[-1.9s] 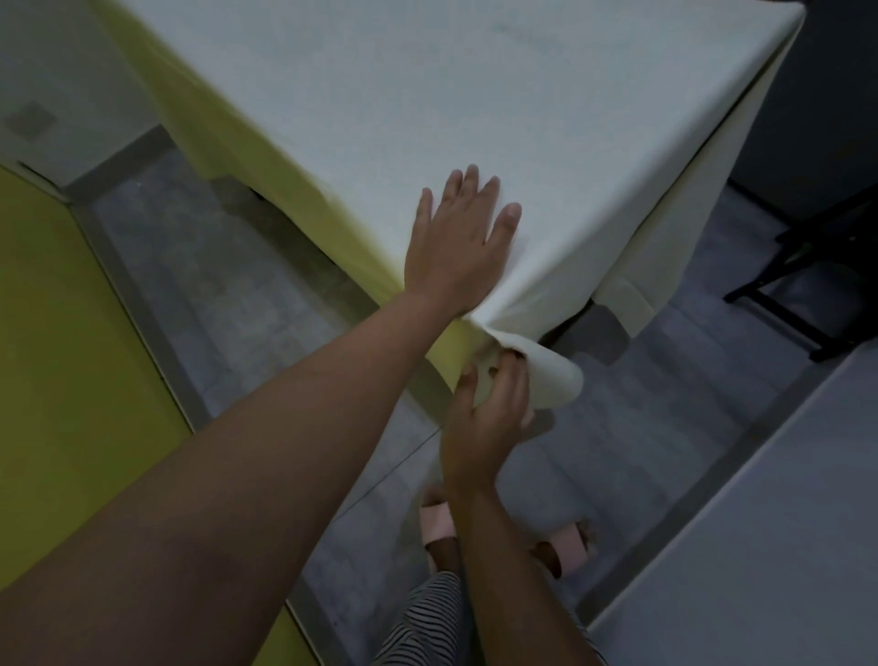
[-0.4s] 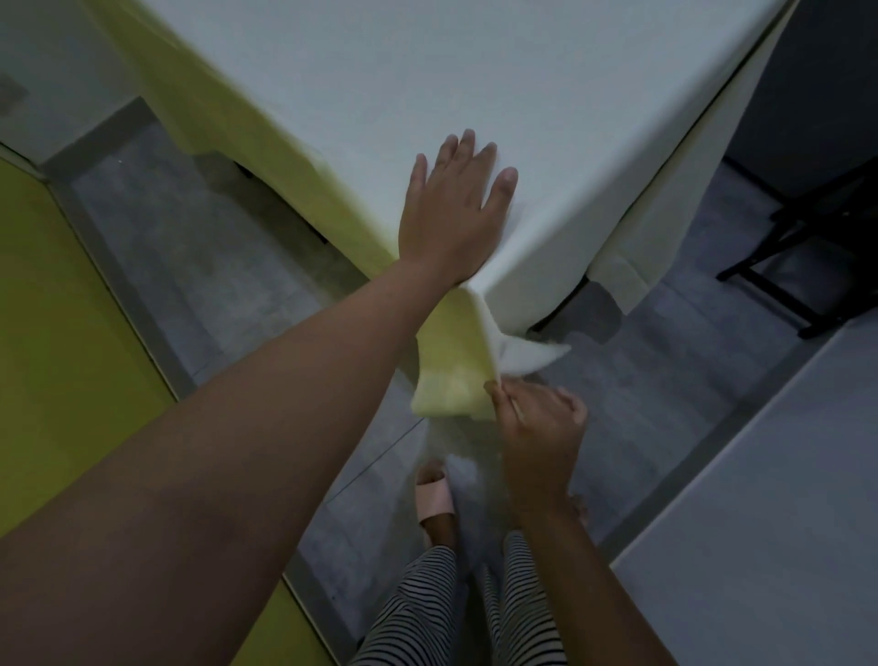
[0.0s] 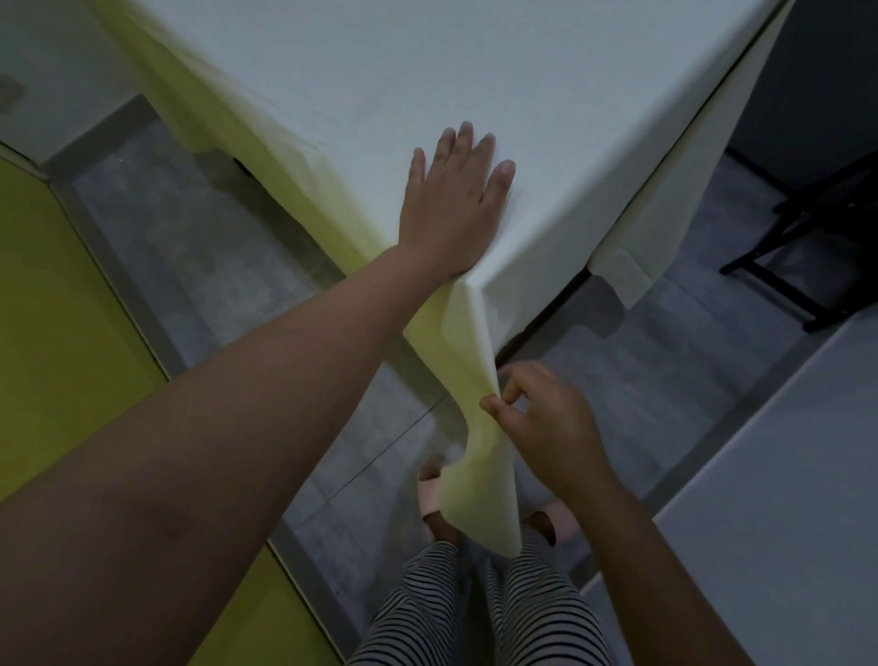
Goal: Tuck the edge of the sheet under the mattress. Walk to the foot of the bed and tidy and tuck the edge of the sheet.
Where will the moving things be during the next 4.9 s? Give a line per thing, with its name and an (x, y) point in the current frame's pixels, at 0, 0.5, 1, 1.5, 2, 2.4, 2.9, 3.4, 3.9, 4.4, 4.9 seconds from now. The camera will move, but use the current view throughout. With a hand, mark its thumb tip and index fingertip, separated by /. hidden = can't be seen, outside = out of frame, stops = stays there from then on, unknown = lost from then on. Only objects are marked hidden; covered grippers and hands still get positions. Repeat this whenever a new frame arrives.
white cloth sheet: (439, 99) (450, 96) (454, 90) (464, 93) (444, 113) (483, 90) (476, 70) (402, 2) outside (384, 30) (384, 30)
left hand: (500, 164)/(485, 134) (501, 166)/(484, 134) (501, 167)/(484, 135) (503, 166)/(486, 137) (534, 152)/(518, 118) (532, 155)/(518, 120) (529, 151)/(515, 121) (493, 198)/(491, 172) (493, 205)/(483, 170) (378, 225)/(348, 196) (208, 234)/(188, 219)
right hand: (484, 399)/(511, 409) (518, 367)/(528, 372) (557, 343)/(549, 345) (484, 304)/(483, 317) (490, 313)/(485, 314) (541, 366)/(530, 336) (587, 411)/(580, 399) (521, 340)/(510, 336) (552, 302)/(534, 304) (455, 218)/(449, 175) (274, 234)/(274, 196)

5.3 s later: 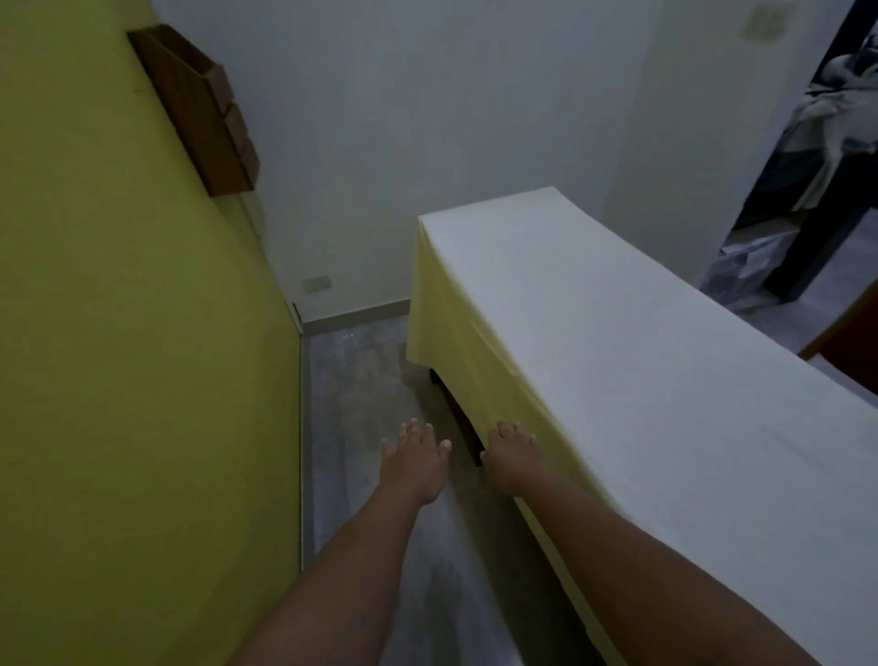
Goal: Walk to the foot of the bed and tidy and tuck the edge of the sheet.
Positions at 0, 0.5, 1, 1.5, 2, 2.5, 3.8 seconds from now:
white cloth sheet: (624, 378) (624, 378) (624, 378) (624, 378) (624, 378) (624, 378) (569, 396)
left hand: (443, 438)/(425, 419) (383, 356)/(370, 352) (351, 277)/(342, 280) (338, 221)/(333, 223) (396, 186)/(396, 187) (445, 177)/(448, 181) (549, 193)/(548, 202)
right hand: (483, 449)/(492, 423) (429, 367)/(438, 365) (392, 274)/(396, 269) (376, 226)/(386, 222) (424, 195)/(437, 195) (472, 191)/(486, 193) (540, 201)/(554, 210)

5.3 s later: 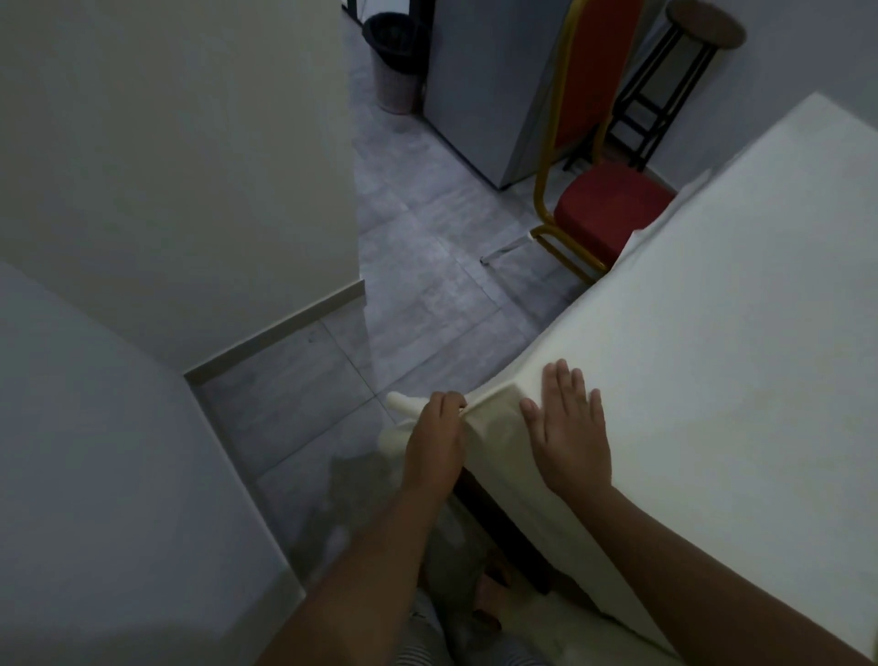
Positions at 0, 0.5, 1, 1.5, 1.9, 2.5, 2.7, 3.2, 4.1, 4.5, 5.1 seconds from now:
white cloth sheet: (741, 384) (737, 379) (735, 361) (716, 362) (707, 361) (682, 355) (678, 352) (703, 333) stops
left hand: (456, 420)/(464, 407) (457, 453)/(459, 435) (491, 479)/(494, 479) (499, 439)/(480, 415) (484, 431)/(478, 415) (505, 467)/(487, 438) (499, 492)/(481, 474) (525, 578)/(481, 543) (585, 446)/(589, 394) (728, 521)/(722, 471) (807, 619)/(825, 581)
right hand: (530, 400)/(553, 365) (555, 439)/(571, 399) (591, 477)/(603, 438) (591, 484)/(604, 440) (595, 485)/(603, 438) (587, 493)/(602, 442) (586, 494)/(602, 443) (587, 492)/(605, 443) (644, 506)/(651, 458) (792, 633)/(813, 596) outside

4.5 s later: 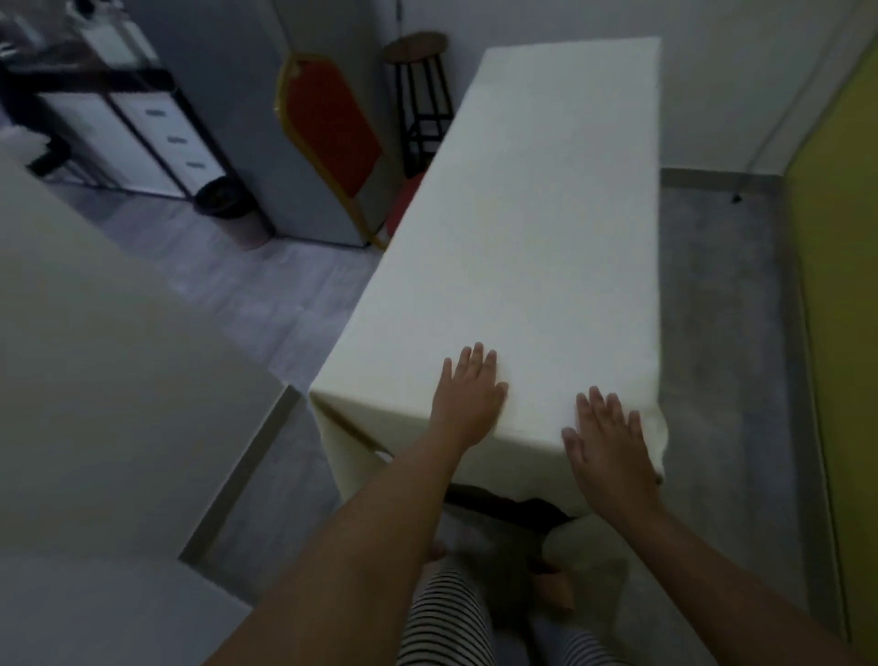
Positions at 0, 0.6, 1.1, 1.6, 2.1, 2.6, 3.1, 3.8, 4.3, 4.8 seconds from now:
white cloth sheet: (535, 233) (535, 233) (505, 240) (519, 241) (514, 272) (511, 270) (517, 269) (525, 272) (538, 254) (552, 234)
left hand: (500, 380)/(488, 349) (579, 409)/(591, 374) (637, 449)/(657, 428) (656, 476)/(681, 465) (635, 470)/(672, 476) (644, 470)/(668, 485) (640, 472)/(650, 484) (636, 475)/(668, 484) (609, 460)/(645, 445) (542, 407)/(575, 391)
right hand: (572, 427)/(584, 391) (625, 479)/(669, 464) (632, 484)/(651, 485) (620, 515)/(632, 504) (624, 537)/(647, 525) (628, 537)/(605, 539) (626, 510)/(639, 508) (572, 529)/(603, 530) unknown

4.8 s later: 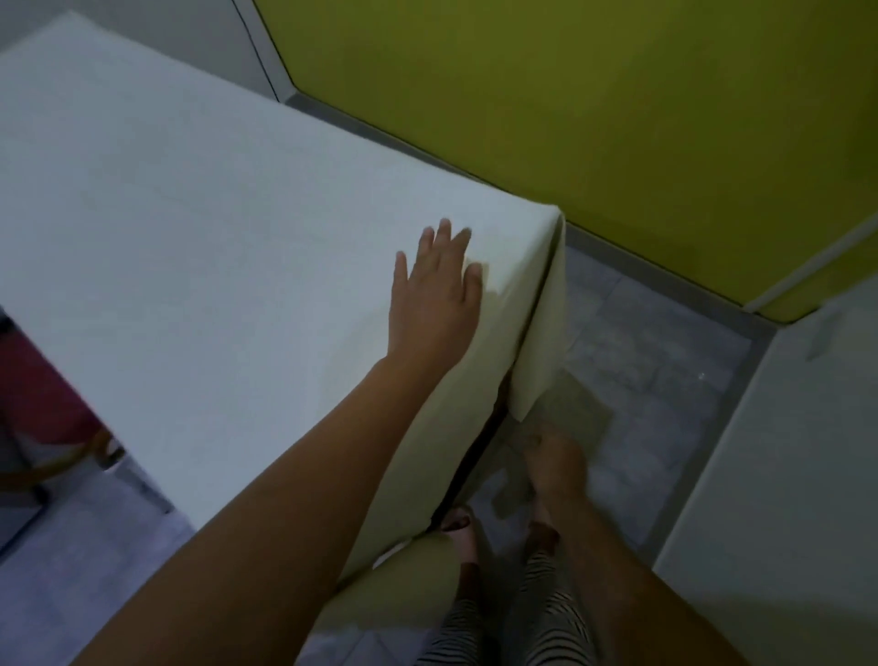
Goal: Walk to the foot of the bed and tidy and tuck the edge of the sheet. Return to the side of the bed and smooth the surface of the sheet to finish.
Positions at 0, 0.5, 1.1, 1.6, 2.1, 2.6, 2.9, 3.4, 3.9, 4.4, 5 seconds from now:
white cloth sheet: (233, 233) (233, 233) (233, 233) (233, 233) (233, 233) (233, 233) (233, 233) (233, 233) (233, 233) (233, 233) (234, 215)
left hand: (471, 262)/(465, 226) (331, 387)/(320, 345) (188, 475)/(181, 427) (123, 433)/(133, 386) (169, 429)/(195, 379) (78, 394)/(94, 348) (109, 364)/(125, 320) (47, 273)/(58, 242) outside outside outside
right hand: (534, 438)/(531, 435) (488, 397)/(493, 360) (262, 477)/(296, 420) (135, 532)/(218, 467) (245, 447)/(300, 411) (122, 430)/(163, 386) (211, 363)/(262, 336) (75, 302)/(121, 271) outside/(44, 226) outside (16, 136)/(47, 118)

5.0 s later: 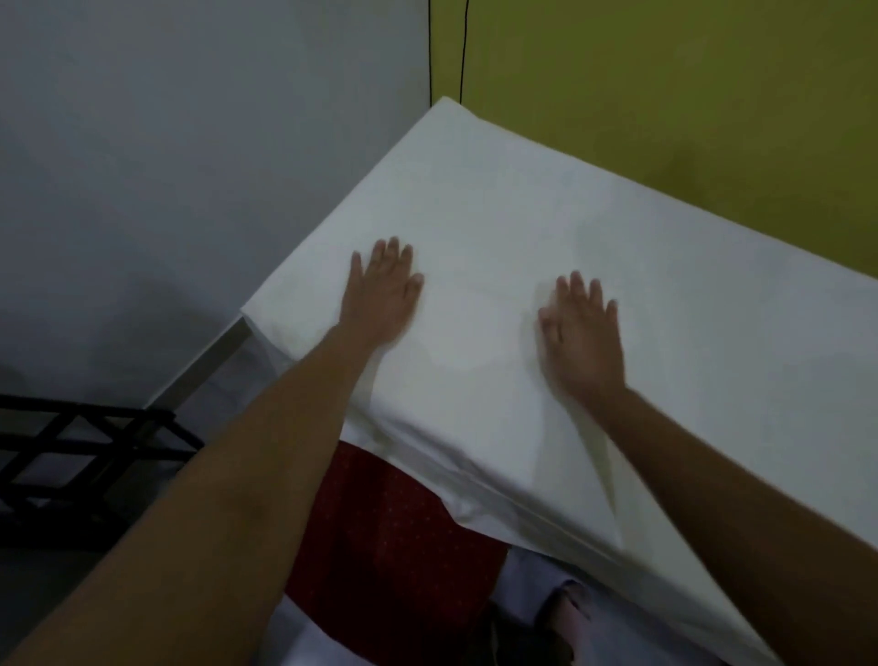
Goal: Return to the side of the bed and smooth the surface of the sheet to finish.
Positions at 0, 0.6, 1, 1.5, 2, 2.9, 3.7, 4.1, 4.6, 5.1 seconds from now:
white cloth sheet: (658, 364) (594, 326) (613, 351) (663, 382) (667, 334) (583, 353) (720, 429) (754, 436) (777, 430) outside
left hand: (414, 276)/(403, 243) (338, 243)/(338, 209) (377, 308)/(357, 273) (419, 304)/(391, 268) (528, 234)/(516, 202) (495, 142)/(466, 115) (727, 385)/(720, 336) (753, 430)/(742, 381) outside outside
right hand: (549, 312)/(566, 281) (311, 384)/(315, 334) (452, 314)/(454, 292) (532, 343)/(547, 305) (574, 256)/(581, 227) (569, 197)/(578, 175) outside outside outside outside

